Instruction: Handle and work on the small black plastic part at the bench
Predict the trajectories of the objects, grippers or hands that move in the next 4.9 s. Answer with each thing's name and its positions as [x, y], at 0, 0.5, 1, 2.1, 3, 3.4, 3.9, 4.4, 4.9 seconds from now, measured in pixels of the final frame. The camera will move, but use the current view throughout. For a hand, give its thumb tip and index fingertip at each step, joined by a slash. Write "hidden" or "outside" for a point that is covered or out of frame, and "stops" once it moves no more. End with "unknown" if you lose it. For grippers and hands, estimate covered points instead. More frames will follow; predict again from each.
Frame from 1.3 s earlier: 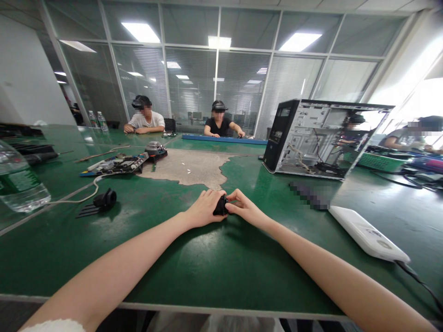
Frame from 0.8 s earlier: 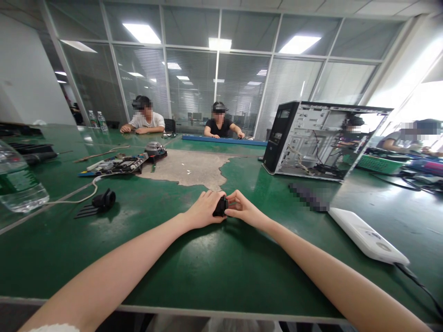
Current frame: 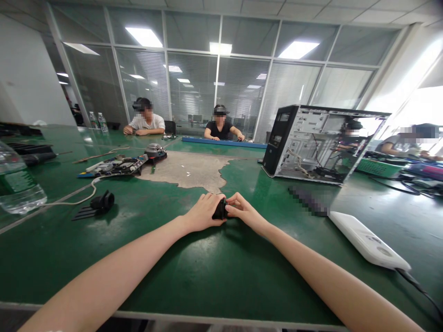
right hand: [227, 208]/[229, 204] [227, 216]/[227, 204] [227, 217]/[227, 204] [225, 209]/[226, 203] [227, 217]/[229, 205] [226, 207]/[227, 202] [225, 209]/[228, 205] [226, 212]/[229, 206] [228, 218]/[230, 205]

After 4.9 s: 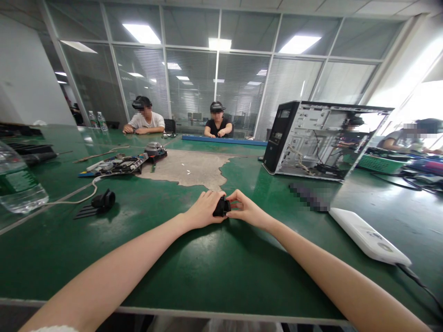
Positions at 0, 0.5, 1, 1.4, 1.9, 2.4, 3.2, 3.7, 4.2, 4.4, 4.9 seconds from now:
right hand: [228, 215]/[231, 202] [224, 212]/[225, 201] [223, 208]/[222, 199] [226, 206]/[230, 198] [228, 203]/[229, 198] [228, 208]/[231, 200] [229, 204]/[230, 199] [228, 209]/[231, 199] [228, 205]/[229, 198] [228, 210]/[230, 199] [228, 204]/[230, 199]

